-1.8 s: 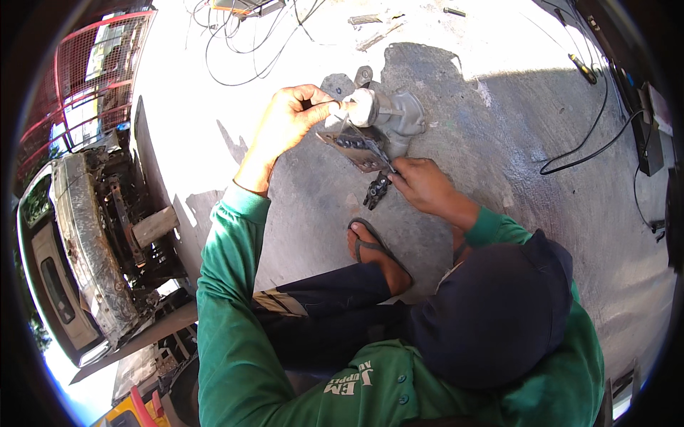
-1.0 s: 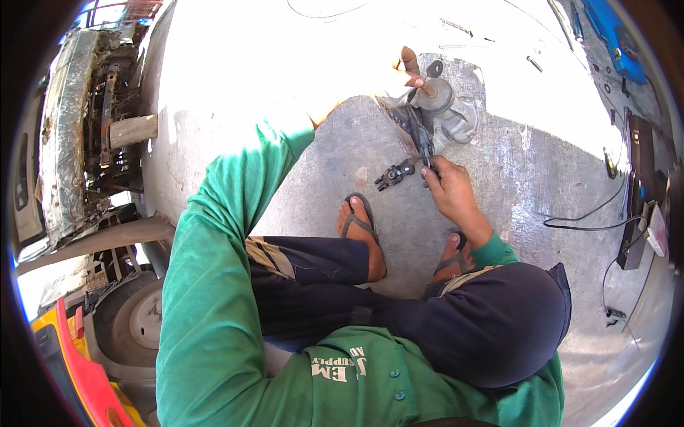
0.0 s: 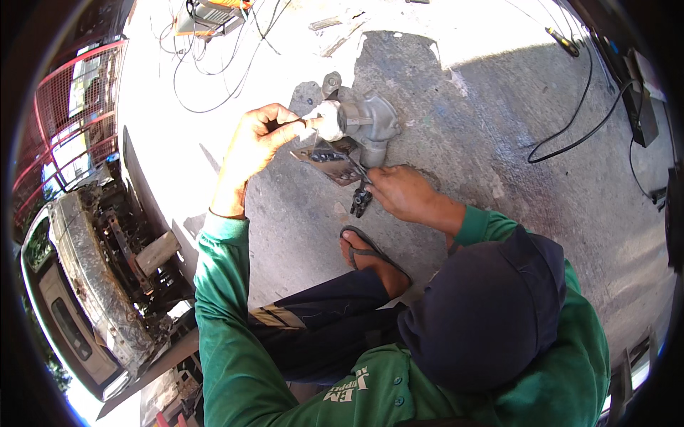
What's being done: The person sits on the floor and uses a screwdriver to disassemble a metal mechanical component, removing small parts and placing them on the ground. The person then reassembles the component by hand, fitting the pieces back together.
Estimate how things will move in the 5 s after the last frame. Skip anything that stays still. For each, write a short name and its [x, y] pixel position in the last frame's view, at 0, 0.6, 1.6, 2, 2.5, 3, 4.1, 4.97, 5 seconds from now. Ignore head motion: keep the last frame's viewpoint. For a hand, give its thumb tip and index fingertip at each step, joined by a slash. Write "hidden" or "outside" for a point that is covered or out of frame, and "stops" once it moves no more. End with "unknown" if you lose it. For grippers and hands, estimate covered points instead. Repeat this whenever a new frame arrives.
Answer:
dark metal plate with two holes: [354, 167] [353, 151] [381, 157] [378, 160] [379, 163] [378, 163] [344, 160] [335, 165] [334, 166]
left hand: [300, 127]/[297, 127] [314, 117]/[302, 120] [350, 137]/[328, 132] [355, 141]/[333, 139] [360, 149]/[342, 141] [353, 147]/[326, 141] [285, 154]/[281, 152] [308, 198]/[304, 204] [310, 199]/[305, 205]
right hand: [372, 189]/[379, 184] [379, 180]/[388, 177] [396, 182]/[412, 183] [397, 187]/[408, 183] [401, 183]/[413, 182] [396, 178]/[405, 174] [368, 172]/[384, 168] [342, 183]/[344, 201] [341, 184]/[343, 202]

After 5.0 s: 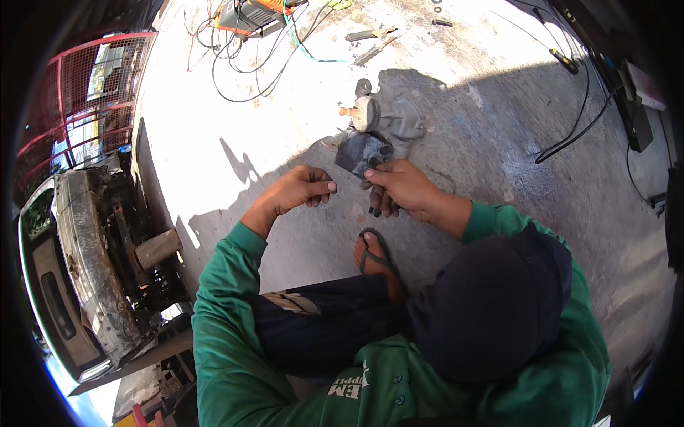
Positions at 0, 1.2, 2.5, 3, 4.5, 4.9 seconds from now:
dark metal plate with two holes: [362, 154] [373, 143] [381, 145] [401, 158] stops
left hand: [334, 186]/[328, 193] [355, 192]/[351, 192] [360, 107]/[349, 105] [385, 125]/[369, 119] [403, 134]/[386, 115] [403, 134]/[383, 114]
right hand: [368, 170]/[367, 189] [391, 161]/[396, 176] [398, 166]/[401, 175] [418, 183]/[420, 192] [417, 190]/[423, 205] [411, 196]/[424, 204]

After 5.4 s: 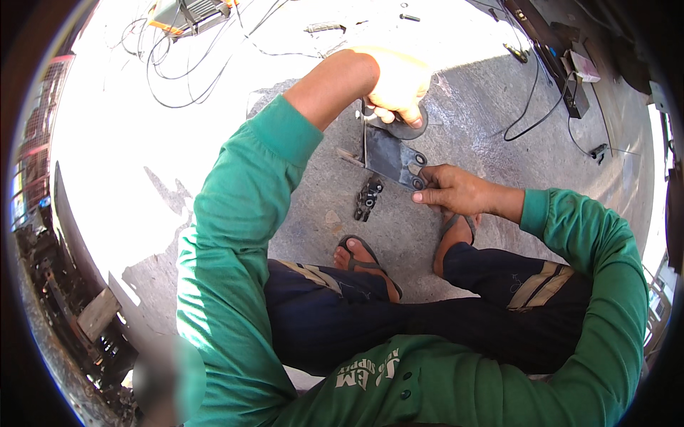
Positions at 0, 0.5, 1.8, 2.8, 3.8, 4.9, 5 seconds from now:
dark metal plate with two holes: [393, 158] [390, 158] [391, 156] [392, 154] [384, 145] [430, 159] [430, 157]
left hand: [413, 122]/[391, 109] [419, 123]/[390, 117] [405, 122]/[379, 95] [406, 118]/[377, 86] [354, 103]/[341, 104] [262, 81]/[269, 81] [259, 84]/[267, 83]
right hand: [411, 198]/[424, 199] [407, 200]/[422, 193] [419, 146]/[421, 162] [424, 152]/[426, 169] [413, 151]/[415, 162] [447, 160]/[456, 151] [446, 159]/[455, 150]

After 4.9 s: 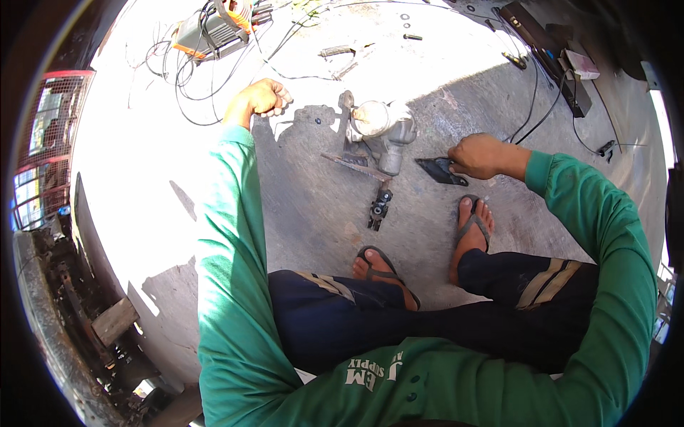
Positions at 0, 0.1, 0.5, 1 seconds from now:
right hand: [456, 169]/[464, 161] [455, 168]/[463, 160] [451, 164]/[457, 156] [458, 144]/[462, 143]

